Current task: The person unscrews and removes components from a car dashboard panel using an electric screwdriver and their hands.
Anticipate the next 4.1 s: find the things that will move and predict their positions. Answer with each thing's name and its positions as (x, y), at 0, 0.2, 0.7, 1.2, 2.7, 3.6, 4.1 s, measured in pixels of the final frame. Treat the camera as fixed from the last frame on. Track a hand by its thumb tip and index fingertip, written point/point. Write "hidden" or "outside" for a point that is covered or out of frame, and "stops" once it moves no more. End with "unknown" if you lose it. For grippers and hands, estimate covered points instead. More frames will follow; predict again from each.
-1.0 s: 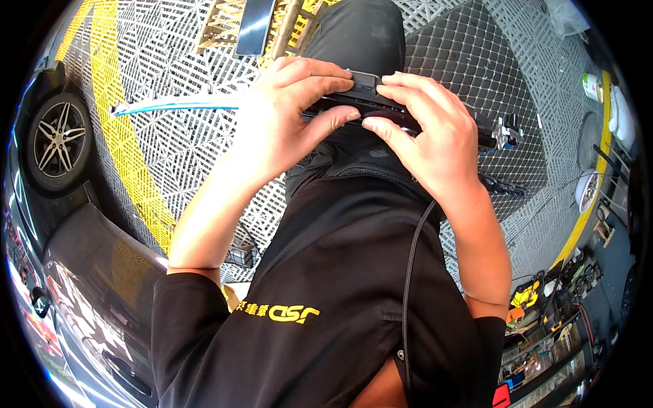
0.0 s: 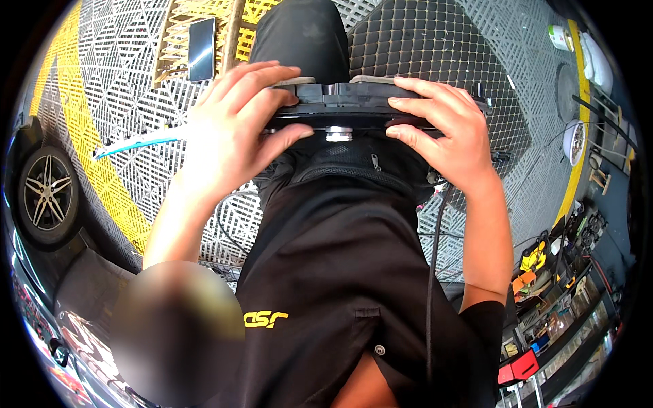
black dashboard panel with air vents and climate knobs: (339, 107) (340, 112) (330, 114) (312, 118) (312, 72) (315, 90) (314, 99)
left hand: (295, 123)/(281, 99) (303, 133)/(281, 113) (298, 135)/(273, 106) (282, 147)/(257, 97) (218, 88)/(233, 43) (222, 135)/(230, 54) (234, 146)/(230, 92)
right hand: (398, 131)/(404, 102) (392, 133)/(409, 113) (373, 139)/(394, 108) (345, 140)/(355, 90) (417, 35)/(405, 22) (434, 94)/(424, 57) (435, 100)/(427, 60)

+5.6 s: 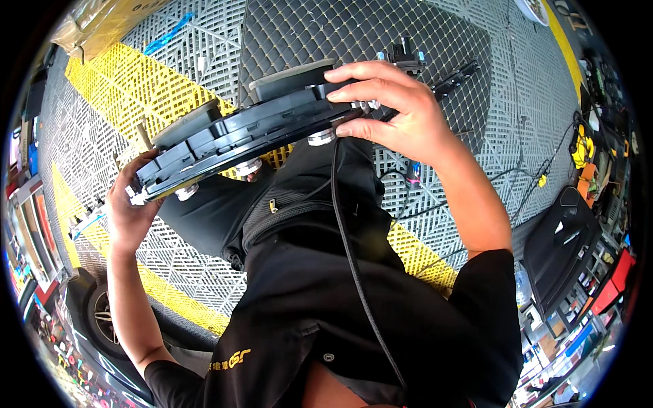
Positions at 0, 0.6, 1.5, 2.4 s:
black dashboard panel with air vents and climate knobs: (243, 135) (294, 119) (330, 67) (338, 64)
left hand: (162, 191)/(148, 153) (212, 140)/(226, 115) (304, 80)/(313, 69) (286, 34)/(285, 33)
right hand: (346, 129)/(338, 97) (371, 128)/(377, 113) (390, 75)/(391, 68) (407, 183)/(428, 176)

